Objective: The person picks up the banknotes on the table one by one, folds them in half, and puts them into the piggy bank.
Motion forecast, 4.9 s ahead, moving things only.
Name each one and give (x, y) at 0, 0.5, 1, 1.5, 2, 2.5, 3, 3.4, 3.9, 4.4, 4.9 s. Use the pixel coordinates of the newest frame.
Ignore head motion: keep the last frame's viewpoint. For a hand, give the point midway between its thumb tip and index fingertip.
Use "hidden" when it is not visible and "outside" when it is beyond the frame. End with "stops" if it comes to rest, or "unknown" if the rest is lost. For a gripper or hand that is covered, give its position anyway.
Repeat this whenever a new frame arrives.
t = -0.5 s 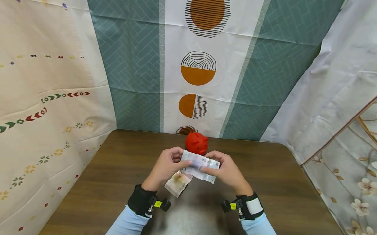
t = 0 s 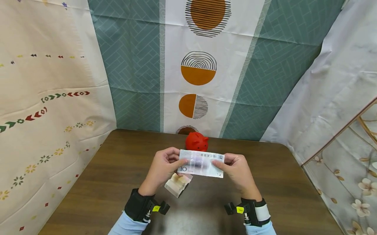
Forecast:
blue 10-yuan banknote: (201, 164) (201, 163) (203, 162) (205, 162) (206, 159) (205, 161) (205, 158) (205, 158) (206, 157) (205, 155) (204, 158)
left hand: (184, 160) (184, 160) (185, 159) (186, 159) (185, 158) (184, 157) (184, 150) (186, 157) stops
right hand: (212, 163) (217, 163) (220, 161) (222, 161) (223, 162) (222, 161) (223, 154) (221, 159) (223, 162) (223, 160) (223, 159)

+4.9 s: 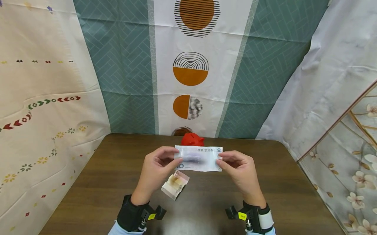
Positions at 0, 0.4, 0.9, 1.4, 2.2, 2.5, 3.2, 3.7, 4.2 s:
blue 10-yuan banknote: (199, 159) (198, 158) (198, 159) (193, 169) (201, 163) (198, 165) (196, 165) (195, 169) (197, 174)
left hand: (178, 157) (175, 154) (177, 157) (185, 161) (185, 156) (185, 157) (187, 163) (188, 164) (193, 168)
right hand: (217, 159) (219, 154) (217, 159) (205, 167) (211, 155) (208, 156) (202, 163) (202, 164) (198, 168)

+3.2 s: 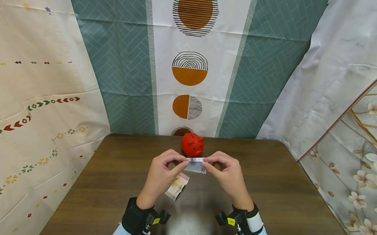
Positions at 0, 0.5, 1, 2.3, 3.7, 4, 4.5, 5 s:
blue 10-yuan banknote: (196, 165) (195, 169) (196, 174) stops
right hand: (202, 164) (201, 164) (198, 168) (196, 170) (201, 167) stops

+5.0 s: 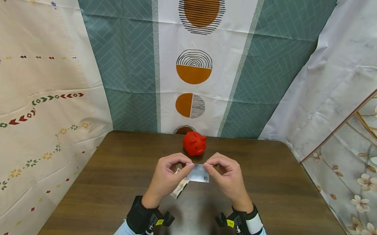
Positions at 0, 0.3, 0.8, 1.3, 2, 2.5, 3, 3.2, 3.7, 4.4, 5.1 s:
blue 10-yuan banknote: (197, 172) (198, 173) (197, 174) (196, 174) (197, 176) (193, 166) (198, 159) (197, 163) (201, 170) (199, 173) (199, 173)
right hand: (203, 166) (203, 167) (201, 168) (200, 168) (198, 169) (200, 161) (194, 159) (194, 161) (198, 164) (198, 167) (198, 168)

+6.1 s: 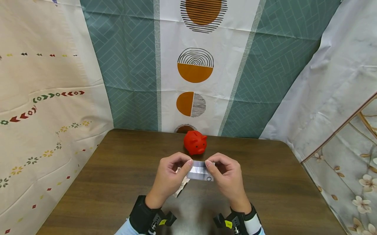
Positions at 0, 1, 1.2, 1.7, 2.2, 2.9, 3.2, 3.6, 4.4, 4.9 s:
blue 10-yuan banknote: (200, 170) (198, 170) (199, 172) (199, 172) (198, 174) (196, 167) (196, 157) (201, 166) (199, 173) (199, 173)
right hand: (205, 164) (204, 164) (203, 166) (202, 166) (200, 168) (202, 162) (195, 160) (198, 161) (198, 166) (199, 166)

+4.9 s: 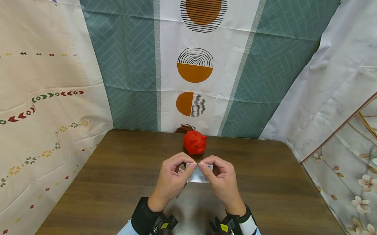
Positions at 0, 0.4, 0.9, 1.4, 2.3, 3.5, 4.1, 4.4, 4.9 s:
blue 10-yuan banknote: (199, 173) (200, 172) (199, 170) (197, 169) (201, 161) (200, 170) (199, 169) stops
left hand: (194, 165) (193, 164) (191, 162) (188, 161) (194, 161) (193, 165) (191, 162) (189, 161) (188, 159)
right hand: (199, 166) (201, 165) (204, 163) (206, 162) (201, 160) (200, 165) (203, 163) (205, 162) (207, 160)

